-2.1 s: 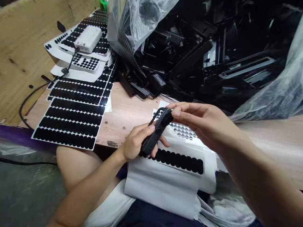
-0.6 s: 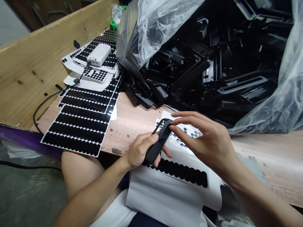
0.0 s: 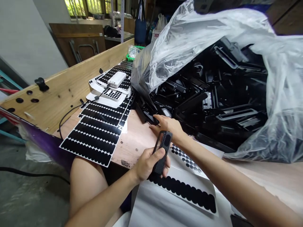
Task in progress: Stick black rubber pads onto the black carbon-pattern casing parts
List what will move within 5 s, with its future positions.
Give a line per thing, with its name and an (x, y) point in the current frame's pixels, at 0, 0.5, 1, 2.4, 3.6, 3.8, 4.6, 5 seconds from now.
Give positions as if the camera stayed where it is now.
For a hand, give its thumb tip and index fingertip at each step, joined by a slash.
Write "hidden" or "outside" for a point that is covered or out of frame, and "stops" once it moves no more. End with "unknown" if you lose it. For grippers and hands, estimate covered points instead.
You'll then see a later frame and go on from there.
black carbon-pattern casing: (161, 152) (152, 141) (149, 140) (154, 141) (154, 138) (152, 136) (158, 139) (158, 139)
black carbon-pattern casing: (150, 118) (158, 131) (161, 134) (164, 149) (164, 149) (160, 145) (164, 154) (164, 155)
black carbon-pattern casing: hidden (170, 133) (154, 116) stops
left hand: (165, 146)/(171, 165) (163, 139)/(161, 135) (165, 146)/(159, 141) (164, 138)/(167, 146) (163, 138)/(166, 140) (159, 134)/(168, 151) (165, 142)/(169, 155) (166, 141)/(170, 155)
right hand: (152, 124)/(153, 118) (167, 152)/(163, 146) (174, 130)/(171, 125) (176, 147)/(180, 151) (169, 143)/(174, 145) (169, 161)/(169, 164) (179, 139)/(181, 144) (176, 139)/(178, 143)

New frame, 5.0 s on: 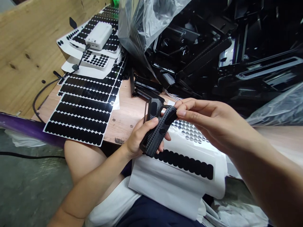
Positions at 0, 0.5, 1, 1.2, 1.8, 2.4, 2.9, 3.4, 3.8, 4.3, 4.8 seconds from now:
black carbon-pattern casing: (152, 114) (152, 113) (152, 114) (152, 113) (151, 112) (140, 112) (148, 116) (149, 111) stops
black carbon-pattern casing: (160, 131) (159, 130) (159, 131) (159, 131) (159, 131) (152, 122) (157, 127) (159, 114) (157, 112) stops
black carbon-pattern casing: (148, 86) (148, 86) (148, 86) (148, 86) (148, 86) (177, 92) (177, 141) (161, 136) stops
left hand: (161, 115)/(167, 131) (160, 116)/(166, 130) (160, 116)/(166, 128) (160, 116)/(166, 124) (158, 114)/(164, 123) (155, 112)/(159, 118) (167, 121)/(164, 121) (157, 117)/(168, 120) (165, 115)/(170, 119) (164, 114)/(170, 122) (164, 116)/(166, 121)
right hand: (175, 112)/(178, 116) (173, 112)/(176, 116) (172, 112)/(175, 115) (173, 112)/(174, 114) (167, 109)/(169, 90) (177, 100)/(175, 95) (178, 123)/(170, 116) (172, 118)/(166, 113) (195, 118)/(197, 123) (192, 120)/(193, 124) (177, 133)/(179, 135)

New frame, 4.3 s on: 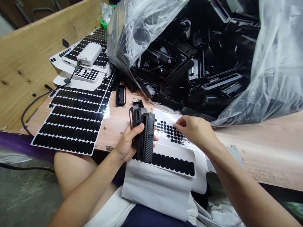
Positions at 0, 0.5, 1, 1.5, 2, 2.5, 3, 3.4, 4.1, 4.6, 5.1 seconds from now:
black carbon-pattern casing: (142, 119) (142, 119) (142, 118) (141, 118) (141, 118) (141, 118) (140, 118) (139, 118) (127, 118) (131, 119) (139, 118)
black carbon-pattern casing: (147, 137) (147, 139) (147, 138) (147, 138) (146, 138) (146, 138) (145, 138) (141, 137) (134, 136) (137, 134) (142, 137)
left hand: (146, 121)/(154, 128) (147, 123)/(151, 127) (145, 123)/(150, 126) (145, 124)/(151, 124) (145, 123)/(150, 126) (145, 123)/(149, 124) (145, 123)/(148, 124) (141, 120)/(149, 125) (129, 118)/(142, 123) (134, 115)/(146, 124) (142, 121)/(151, 127)
right hand: (176, 125)/(177, 129) (156, 136)/(160, 139) (147, 140)/(154, 141) (150, 139)/(155, 140) (148, 138)/(154, 140) (145, 136)/(154, 139) (146, 135)/(154, 140) (167, 123)/(165, 121) (140, 117)/(139, 113) (148, 143)/(149, 144) (155, 116)/(156, 119)

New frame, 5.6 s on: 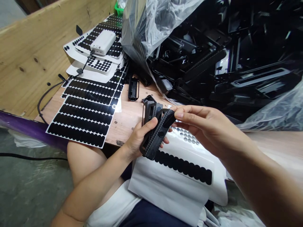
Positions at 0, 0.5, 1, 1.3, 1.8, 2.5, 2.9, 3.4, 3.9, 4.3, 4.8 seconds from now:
black carbon-pattern casing: (155, 113) (156, 113) (155, 114) (155, 114) (155, 114) (155, 114) (152, 114) (155, 130) (161, 123) (153, 117) (155, 117)
black carbon-pattern casing: (158, 134) (158, 134) (158, 135) (158, 135) (158, 135) (158, 135) (156, 137) (147, 123) hidden hidden hidden
black carbon-pattern casing: (150, 99) (150, 99) (150, 99) (150, 99) (150, 99) (150, 99) (148, 102) (172, 123) (168, 149) (160, 130) (164, 131)
left hand: (159, 116)/(168, 123) (159, 116)/(169, 122) (160, 117)/(169, 123) (160, 117)/(169, 122) (159, 116)/(169, 122) (160, 116)/(168, 123) (157, 117)/(165, 123) (156, 114)/(157, 112) (161, 118)/(164, 122) (162, 123)/(163, 119) (168, 124)/(162, 117)
right hand: (173, 113)/(173, 117) (170, 115)/(173, 121) (175, 112)/(173, 119) (171, 115)/(173, 121) (169, 117)/(170, 119) (171, 117)/(172, 114) (157, 106)/(155, 103) (179, 119)/(172, 114) (180, 148)/(156, 126) (185, 103)/(181, 104) (192, 126)/(190, 129)

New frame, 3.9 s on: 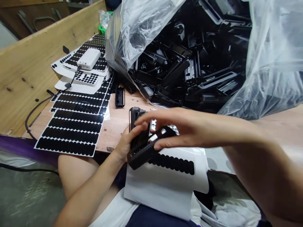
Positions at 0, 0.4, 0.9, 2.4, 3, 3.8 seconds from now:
black carbon-pattern casing: (143, 127) (136, 122) (138, 122) (139, 122) (134, 120) (144, 125)
black carbon-pattern casing: (149, 149) (145, 133) (148, 134) (149, 134) (142, 131) (150, 142)
left hand: (141, 123)/(147, 125) (141, 127)/(146, 123) (147, 127)/(145, 121) (152, 128)/(149, 119) (139, 122)/(145, 122) (150, 129)/(152, 127)
right hand: (155, 146)/(135, 130) (162, 107)/(160, 109) (175, 127)/(174, 130) (147, 132)/(157, 136) (154, 119)/(161, 121) (163, 117)/(168, 121)

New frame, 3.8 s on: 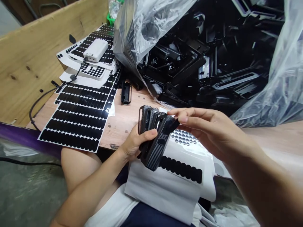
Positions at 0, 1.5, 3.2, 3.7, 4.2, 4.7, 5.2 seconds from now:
black carbon-pattern casing: (158, 143) (161, 145) hidden (248, 224) hidden hidden hidden
black carbon-pattern casing: (126, 93) (126, 93) (126, 93) (126, 93) (126, 93) (122, 102) (161, 113)
left hand: (160, 129)/(161, 126) (164, 133)/(163, 124) (145, 140)/(131, 121) (150, 137)/(132, 127) (156, 151)/(160, 157) (165, 150)/(162, 150) (163, 152)/(164, 151)
right hand: (177, 117)/(180, 121) (173, 126)/(175, 127) unknown

